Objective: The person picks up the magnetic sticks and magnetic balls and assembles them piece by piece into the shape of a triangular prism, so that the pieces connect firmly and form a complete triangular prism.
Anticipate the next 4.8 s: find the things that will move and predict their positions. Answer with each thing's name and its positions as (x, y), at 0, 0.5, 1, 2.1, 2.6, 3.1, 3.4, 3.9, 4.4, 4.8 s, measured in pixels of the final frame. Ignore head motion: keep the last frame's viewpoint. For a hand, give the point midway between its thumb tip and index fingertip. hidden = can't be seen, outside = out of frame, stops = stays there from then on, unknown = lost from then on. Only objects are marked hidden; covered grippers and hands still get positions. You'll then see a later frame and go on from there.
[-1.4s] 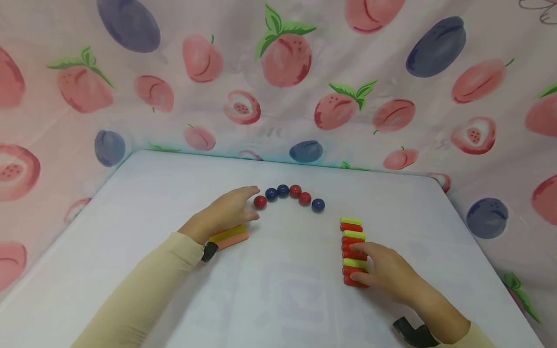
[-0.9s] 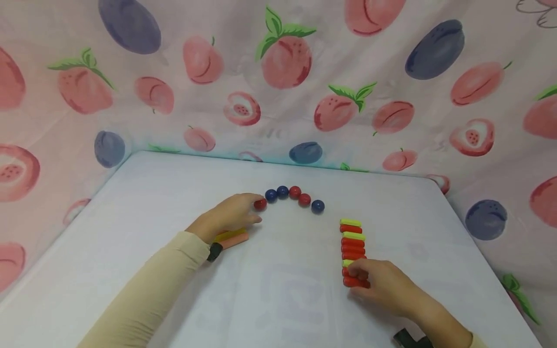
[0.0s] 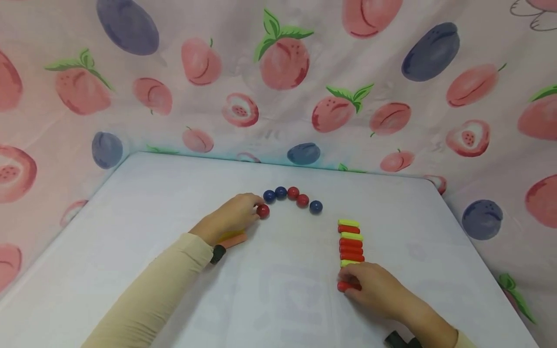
red magnetic ball: (263, 211) (269, 215) (269, 221) (287, 235) (289, 236) (290, 236) (290, 236) (290, 236) (288, 237) (282, 236)
red magnetic stick: (349, 286) (334, 276) (324, 254) (307, 242) (305, 242) (305, 241) (304, 242) (305, 243) (304, 244) (301, 243)
left hand: (264, 210) (272, 216) (273, 220) (291, 235) stops
right hand: (341, 288) (327, 276) (317, 253) (302, 241) stops

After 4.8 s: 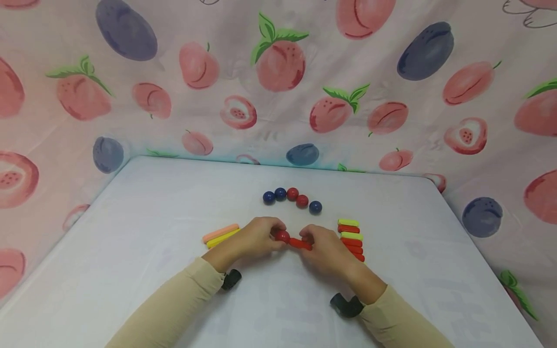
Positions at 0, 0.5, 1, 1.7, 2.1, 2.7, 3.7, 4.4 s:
red magnetic stick: (300, 244) (294, 243) (285, 238) (279, 233) (277, 232) (278, 232) (279, 233) (276, 236)
blue magnetic ball: (315, 208) (315, 208) (315, 208) (315, 207) (315, 211) (309, 222) (294, 226) (286, 230)
right hand: (300, 243) (298, 241) (298, 235) (317, 208) (316, 208) (309, 220) (294, 225) (289, 229)

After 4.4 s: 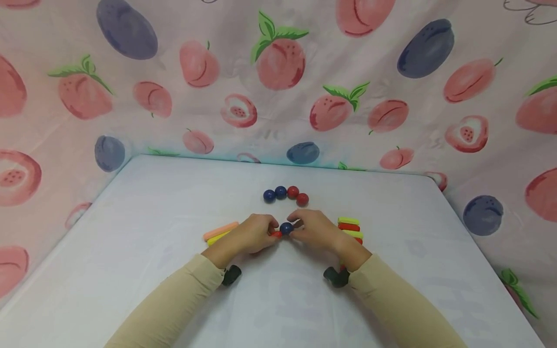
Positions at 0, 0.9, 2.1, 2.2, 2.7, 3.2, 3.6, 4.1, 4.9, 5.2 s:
red magnetic ball: hidden (251, 255) (252, 257) (252, 257) (252, 257) (252, 257) (251, 260) (248, 266) stops
red magnetic stick: (276, 234) (263, 247) (263, 248) (263, 248) (263, 248) (263, 248) (262, 249) (259, 252) stops
blue magnetic ball: (286, 228) (281, 231) (280, 232) (280, 232) (280, 232) (280, 232) (277, 233) (272, 236) stops
red magnetic stick: (352, 271) (352, 271) (352, 271) (352, 271) (352, 272) (352, 274) (348, 277) (335, 269) (299, 239) (292, 236)
right hand: (290, 227) (312, 236) (344, 261) (346, 264) (348, 271) (349, 275) (344, 281) (329, 272) (294, 241) (288, 236)

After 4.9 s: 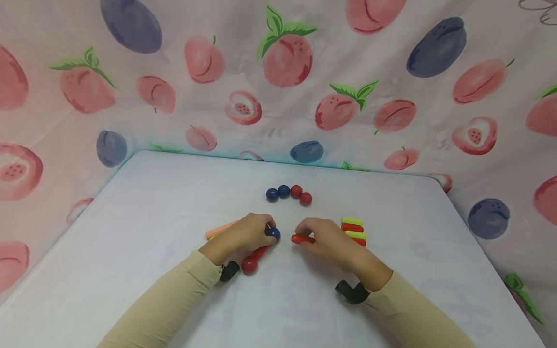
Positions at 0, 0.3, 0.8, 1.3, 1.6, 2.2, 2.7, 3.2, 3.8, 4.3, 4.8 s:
red magnetic ball: (249, 265) (249, 265) (249, 265) (252, 270) (253, 271) (257, 272) (261, 276) (270, 275) stops
red magnetic stick: (302, 239) (295, 236) (290, 237) (289, 237) stops
red magnetic ball: (305, 199) (305, 199) (305, 199) (305, 199) (305, 199) (305, 199) (305, 199) (305, 199) (305, 199) (306, 200) (310, 217)
right hand: (297, 241) (291, 236) (288, 237) (288, 237) (288, 236) (290, 236) (290, 234) (289, 235) (304, 209) (306, 202) (309, 217)

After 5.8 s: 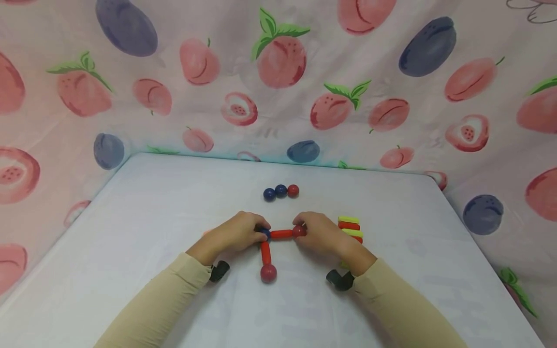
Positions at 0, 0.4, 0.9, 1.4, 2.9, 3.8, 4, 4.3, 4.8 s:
red magnetic ball: (268, 273) (272, 273) (280, 280) (281, 282) (277, 285) (283, 291) stops
red magnetic stick: (266, 253) (266, 254) (269, 262) (268, 265) (264, 270) (266, 280) stops
blue magnetic ball: (264, 234) (263, 235) (261, 245) (257, 249) (251, 255) (248, 268) stops
red magnetic stick: (282, 234) (280, 234) (275, 238) (276, 238) (266, 244) (262, 253) stops
red magnetic ball: (299, 232) (298, 231) (292, 231) (288, 231) (282, 234) (275, 238) stops
yellow magnetic stick: (348, 263) (348, 263) (348, 263) (348, 263) (351, 263) (342, 266) (333, 255) (313, 242) (294, 238)
left hand: (270, 234) (270, 236) (267, 246) (282, 232) (284, 232) (276, 237) stops
right hand: (295, 233) (297, 232) (300, 230) (316, 232) (352, 266) (341, 267) (331, 258) (310, 243) (292, 239)

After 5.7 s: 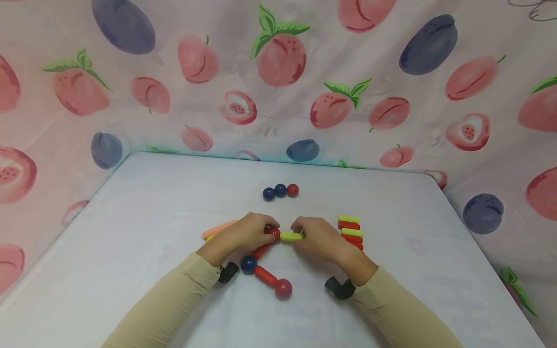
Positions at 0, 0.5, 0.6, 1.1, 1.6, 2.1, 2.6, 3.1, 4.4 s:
red magnetic ball: (283, 288) (294, 287) (297, 286) (311, 276) (318, 264) (317, 261) (314, 255) (312, 253) (306, 248)
red magnetic stick: (265, 276) (274, 279) (276, 280) (291, 276) (300, 269) (299, 268) (298, 264) (298, 265) (290, 257)
blue magnetic ball: (249, 265) (255, 271) (256, 272) (270, 276) (280, 275) (280, 276) (281, 276) (281, 277) (272, 266)
red magnetic stick: (261, 251) (264, 253) (265, 254) (271, 256) (275, 255) (275, 255) (276, 256) (276, 257) (274, 247)
right hand: (293, 237) (294, 235) (294, 235) (294, 235) (295, 235) (313, 255) (315, 256) (313, 254) (305, 250)

